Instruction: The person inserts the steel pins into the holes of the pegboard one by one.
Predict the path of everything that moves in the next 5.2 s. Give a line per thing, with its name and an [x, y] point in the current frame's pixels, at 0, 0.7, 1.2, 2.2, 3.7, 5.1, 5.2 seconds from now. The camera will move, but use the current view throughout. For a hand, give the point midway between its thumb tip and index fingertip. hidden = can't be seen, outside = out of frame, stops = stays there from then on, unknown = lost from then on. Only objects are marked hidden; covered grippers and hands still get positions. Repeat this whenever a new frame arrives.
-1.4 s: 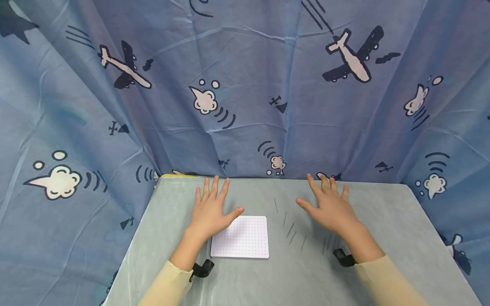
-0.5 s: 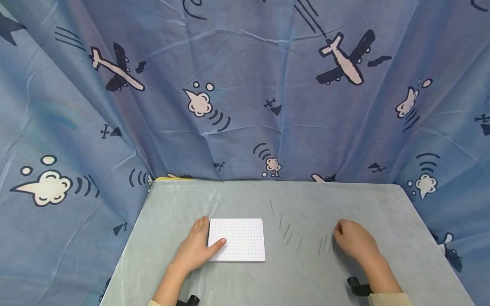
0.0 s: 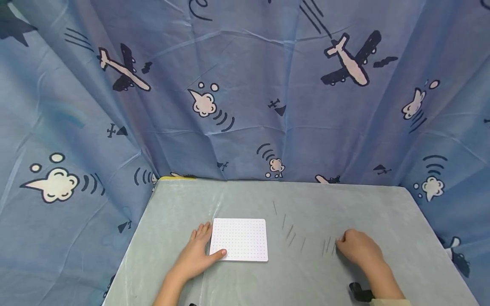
left hand: [229, 236] [227, 246] stops
right hand: [349, 245] [349, 249] [348, 251] [324, 224] [263, 224] [257, 228] [257, 228]

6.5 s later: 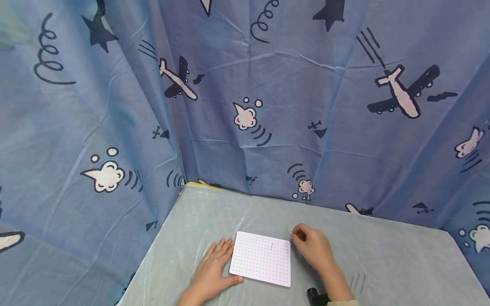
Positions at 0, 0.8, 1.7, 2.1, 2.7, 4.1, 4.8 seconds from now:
thin steel pin: [300, 229] [300, 229] [299, 234] [300, 235] [298, 234] [277, 248] [275, 249]
right hand: [300, 235] [310, 234] [312, 239] [314, 238] [309, 235] [286, 247] [284, 248]

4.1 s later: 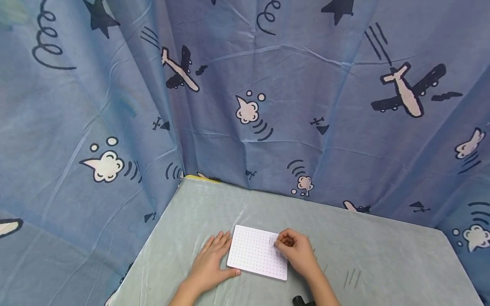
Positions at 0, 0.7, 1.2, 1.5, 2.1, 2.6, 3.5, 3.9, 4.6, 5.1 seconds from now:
right hand: [285, 242] [283, 244] [282, 246] [282, 246] [283, 246] [293, 240] [317, 238] stops

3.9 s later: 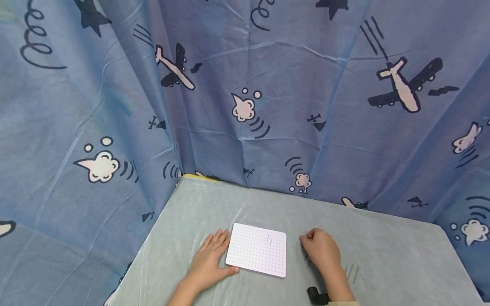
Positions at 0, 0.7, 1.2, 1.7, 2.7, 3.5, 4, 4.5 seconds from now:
thin steel pin: [302, 239] [301, 239] [303, 239] [298, 235] [278, 245] [275, 246] stops
right hand: [313, 239] [314, 241] [315, 239] [310, 233] [288, 242] [285, 246] stops

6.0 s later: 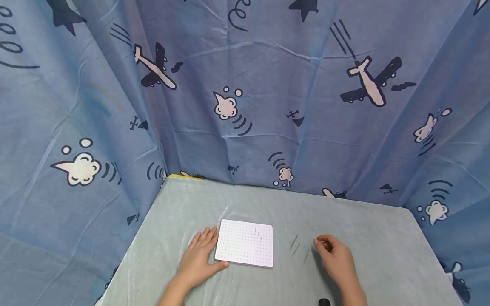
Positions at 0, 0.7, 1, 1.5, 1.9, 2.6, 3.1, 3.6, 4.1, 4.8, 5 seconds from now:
thin steel pin: [336, 260] [336, 260] [336, 260] [336, 261] [336, 260] [309, 247] [278, 240] [266, 240] stops
right hand: [323, 238] [349, 255] [346, 258] [347, 261] [349, 260] [319, 241] [287, 238] [276, 238] [274, 239] stops

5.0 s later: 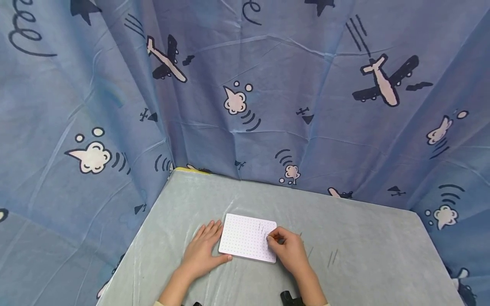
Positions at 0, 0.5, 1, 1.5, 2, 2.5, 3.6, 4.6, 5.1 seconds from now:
thin steel pin: [335, 257] [335, 257] [335, 257] [335, 257] [335, 257] [335, 257] [337, 261] [303, 244] [285, 240]
right hand: [277, 238] [280, 238] [300, 239] [327, 242] [341, 247] [344, 253] [348, 259] [311, 241] [294, 238]

